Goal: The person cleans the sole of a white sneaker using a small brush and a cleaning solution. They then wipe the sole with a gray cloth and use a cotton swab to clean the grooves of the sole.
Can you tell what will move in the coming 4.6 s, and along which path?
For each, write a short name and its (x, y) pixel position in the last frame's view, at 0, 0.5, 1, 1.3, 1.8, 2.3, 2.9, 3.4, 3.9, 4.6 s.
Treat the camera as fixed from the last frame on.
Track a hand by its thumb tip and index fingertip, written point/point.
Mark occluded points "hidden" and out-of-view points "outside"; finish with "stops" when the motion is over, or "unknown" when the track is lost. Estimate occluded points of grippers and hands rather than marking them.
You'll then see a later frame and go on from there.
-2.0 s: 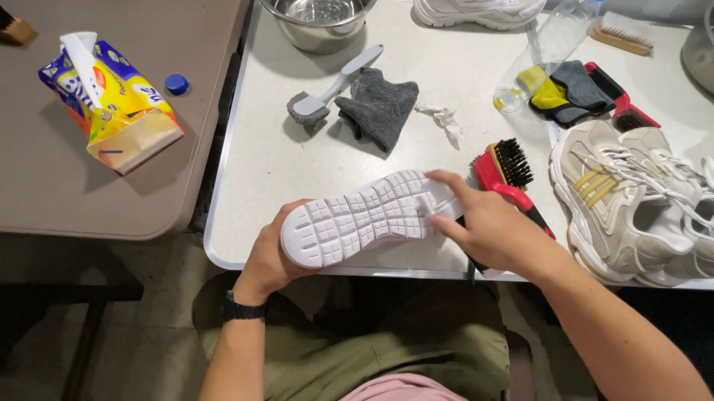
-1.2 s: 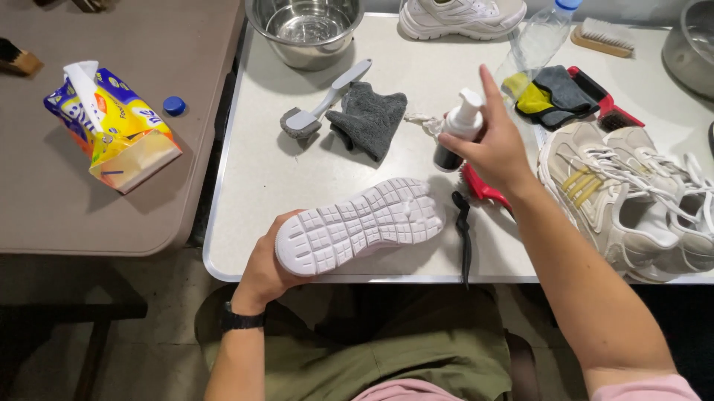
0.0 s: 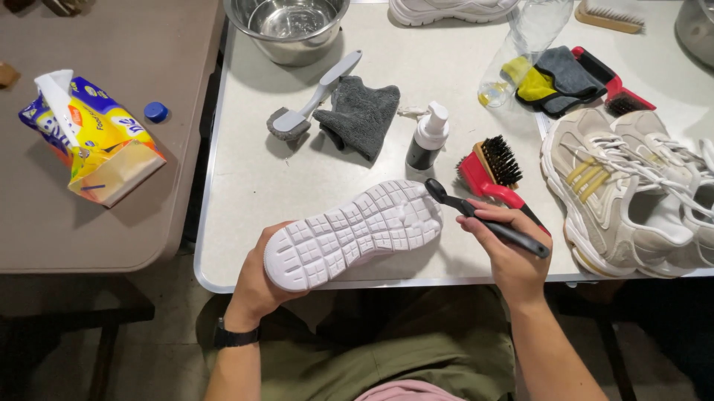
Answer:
small black brush: (486, 219) (451, 239) (451, 258) (458, 253) (453, 260) (457, 274) (475, 275) (466, 280) (456, 269) (469, 216)
right hand: (467, 218)/(476, 213) (435, 245)/(435, 235) (436, 262)/(438, 256) (447, 256)/(447, 251) (443, 257)/(440, 257) (433, 269)/(437, 258) (453, 269)/(458, 260) (442, 277)/(447, 268) (430, 266)/(434, 254) (448, 209)/(449, 208)

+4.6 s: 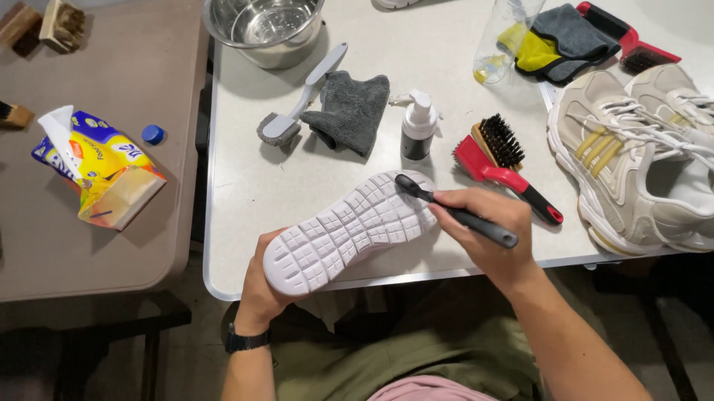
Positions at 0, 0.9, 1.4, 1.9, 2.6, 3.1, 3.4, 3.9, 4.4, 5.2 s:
small black brush: (455, 211) (431, 195) (455, 166) (485, 205) (480, 227) (479, 249) (483, 245) (489, 230) (476, 209) (403, 242)
right hand: (435, 204)/(436, 203) (408, 199)/(408, 192) (433, 164)/(432, 168) (462, 190)/(454, 193) (453, 215)/(451, 205) (448, 238)/(449, 224) (449, 236)/(452, 220) (458, 222)/(457, 210) (447, 197)/(444, 189) (373, 237)/(369, 228)

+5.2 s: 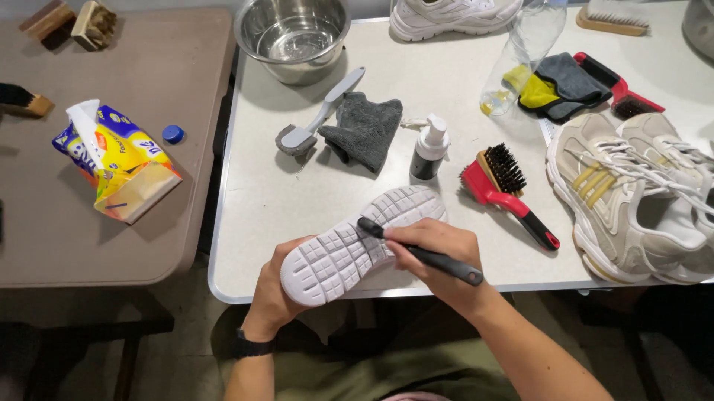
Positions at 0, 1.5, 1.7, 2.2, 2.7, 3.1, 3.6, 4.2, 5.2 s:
small black brush: (418, 252) (429, 247) (433, 251) (464, 230) (473, 220) (436, 234) (457, 208) (447, 219) (444, 244)
right hand: (389, 246)/(386, 236) (394, 235)/(392, 234) (397, 238)/(395, 235) (440, 213)/(438, 215) (442, 205)/(440, 203) (410, 219)/(407, 215) (430, 191)/(431, 187) (420, 204)/(423, 198) (416, 232)/(413, 227)

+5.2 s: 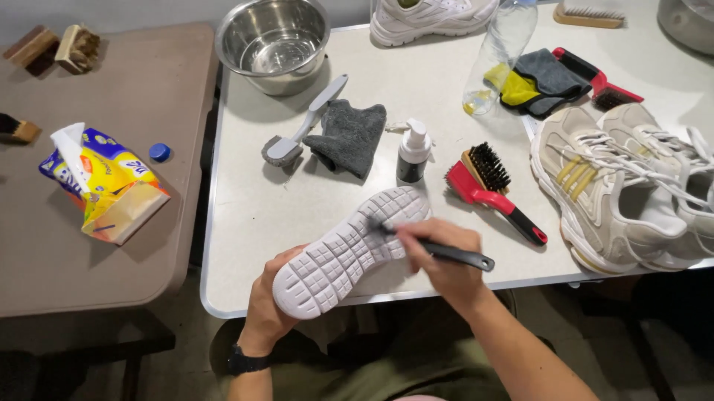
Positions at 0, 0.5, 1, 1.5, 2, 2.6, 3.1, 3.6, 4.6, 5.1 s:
small black brush: (430, 245) (431, 219) (422, 226) (434, 263) (463, 242) (450, 275) (476, 247) (469, 249) (470, 208) (463, 205)
left hand: (321, 294)/(304, 252) (324, 293)/(303, 251) (323, 292)/(303, 250) (320, 293)/(301, 251) (319, 295)/(300, 251) (319, 296)/(297, 249) (319, 298)/(296, 251) (313, 294)/(293, 250) (307, 292)/(292, 250) (308, 287)/(296, 251)
right hand: (401, 235)/(399, 230) (408, 204)/(405, 201) (400, 216)/(393, 213) (405, 255)/(403, 245) (439, 228)/(434, 225) (422, 263)/(420, 261) (455, 233)/(450, 230) (440, 241)/(434, 231) (443, 196)/(439, 190) (437, 197)/(435, 185)

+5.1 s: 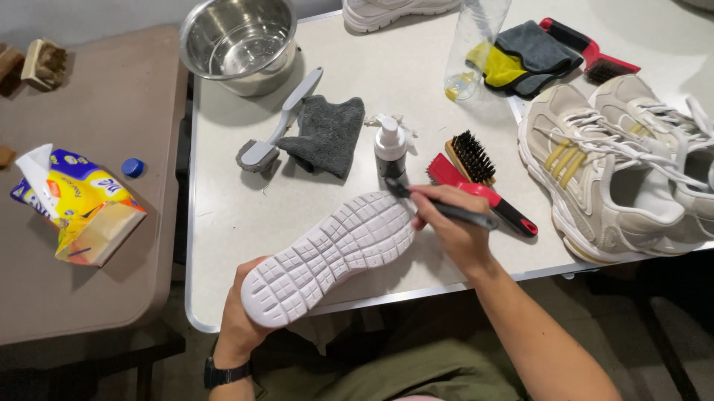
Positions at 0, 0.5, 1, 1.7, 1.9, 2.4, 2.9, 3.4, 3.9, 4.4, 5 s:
small black brush: (441, 206) (446, 204) (459, 208) (466, 221) (461, 237) (460, 225) (455, 216) (451, 208) (443, 202) (446, 198) (454, 198)
left hand: (289, 299)/(274, 262) (289, 300)/(274, 261) (292, 301)/(274, 262) (289, 300)/(271, 260) (288, 301)/(271, 260) (289, 298)/(273, 259) (289, 299)/(273, 259) (298, 307)/(275, 258) (293, 302)/(276, 260) (300, 309)/(274, 261) (299, 312)/(276, 262)
right hand: (414, 199)/(410, 186) (420, 193)/(414, 190) (429, 199)/(423, 195) (435, 210)/(433, 201) (431, 229)/(429, 217) (434, 213)/(432, 201) (425, 203)/(423, 193) (426, 196)/(422, 187) (415, 192)/(410, 187) (425, 191)/(420, 185) (430, 193)/(426, 192)

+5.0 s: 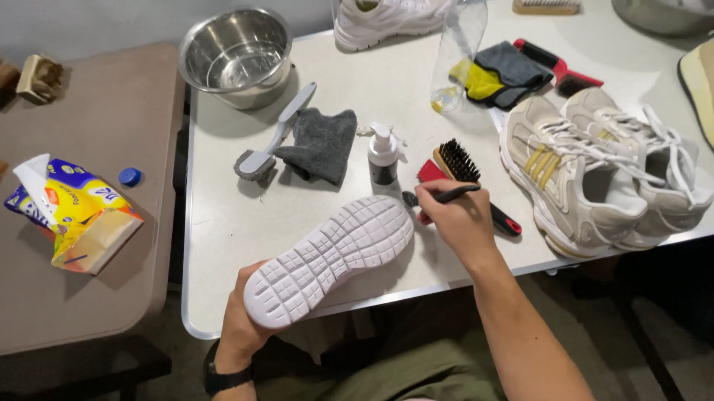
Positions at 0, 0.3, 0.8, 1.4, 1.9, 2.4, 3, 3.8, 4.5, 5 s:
small black brush: (442, 196) (443, 201) (461, 238) (461, 236) (459, 228) (449, 222) (421, 214) (401, 286) (434, 265) (420, 286)
right hand: (419, 192)/(416, 191) (420, 193)/(413, 194) (435, 233)/(427, 226) (431, 232)/(425, 230) (433, 230)/(425, 224) (426, 232)/(418, 225) (394, 220)/(390, 214) (373, 274)/(362, 272) (405, 255)/(402, 251) (391, 272)/(388, 266)

